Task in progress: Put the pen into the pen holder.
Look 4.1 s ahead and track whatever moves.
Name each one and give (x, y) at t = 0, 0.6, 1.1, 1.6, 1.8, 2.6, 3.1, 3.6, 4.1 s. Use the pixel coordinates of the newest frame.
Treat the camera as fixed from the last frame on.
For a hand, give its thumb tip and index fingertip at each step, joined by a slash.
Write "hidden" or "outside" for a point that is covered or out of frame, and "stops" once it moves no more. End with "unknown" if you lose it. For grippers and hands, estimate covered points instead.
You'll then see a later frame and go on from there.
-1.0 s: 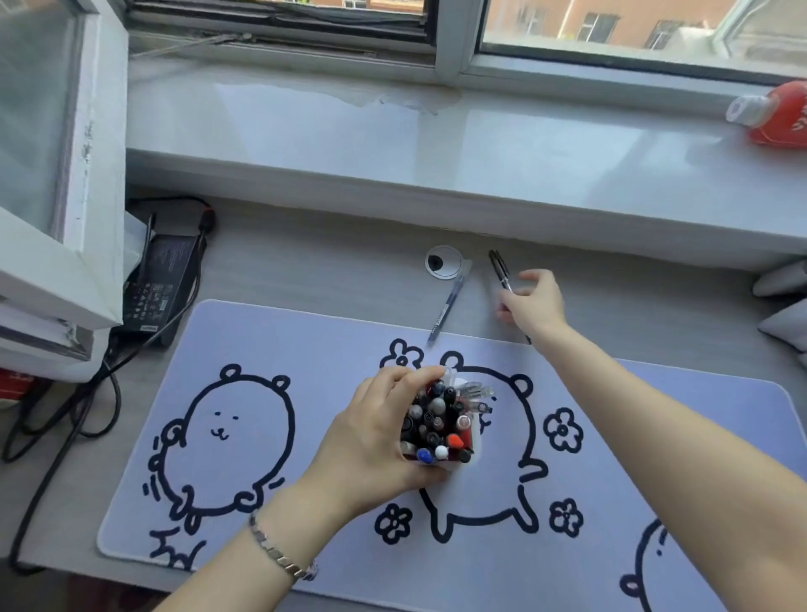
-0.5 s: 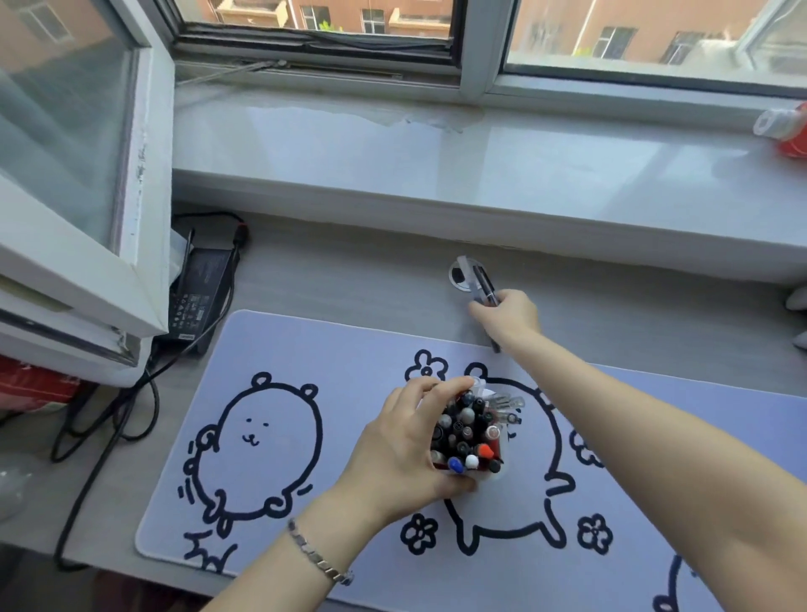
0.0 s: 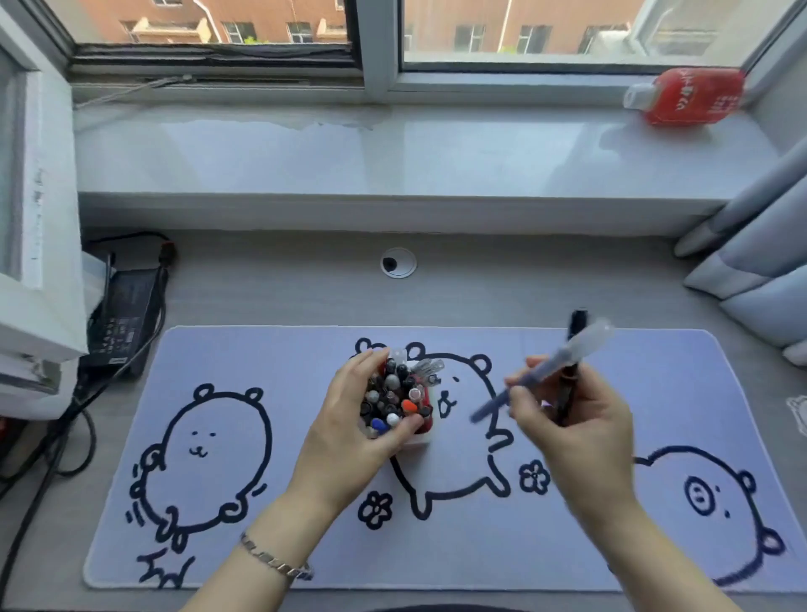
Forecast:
white pen holder full of pens: (397, 403) (397, 410) (398, 409) (406, 405) (409, 411) (410, 418) (397, 407) (329, 298) (308, 274)
black pen: (570, 367) (468, 386) (428, 418) (462, 384) (562, 397) (484, 378) hidden hidden hidden
clear gel pen: (541, 371) (427, 399) hidden hidden hidden hidden hidden hidden hidden
left hand: (420, 419)/(400, 352) (422, 449)/(400, 354) (423, 448)/(400, 356) (438, 445)/(405, 350) (431, 429)/(431, 327) (433, 393)/(423, 379) (419, 455)/(389, 350) (341, 331)/(315, 244) (306, 305)/(294, 214)
right hand: (496, 390)/(512, 383) (418, 408)/(424, 379) (437, 408)/(420, 385) (429, 379)/(421, 381) (562, 368)/(542, 352) (481, 374)/(527, 323) (437, 417)/(410, 389) (477, 374)/(462, 368) (483, 352)/(470, 346)

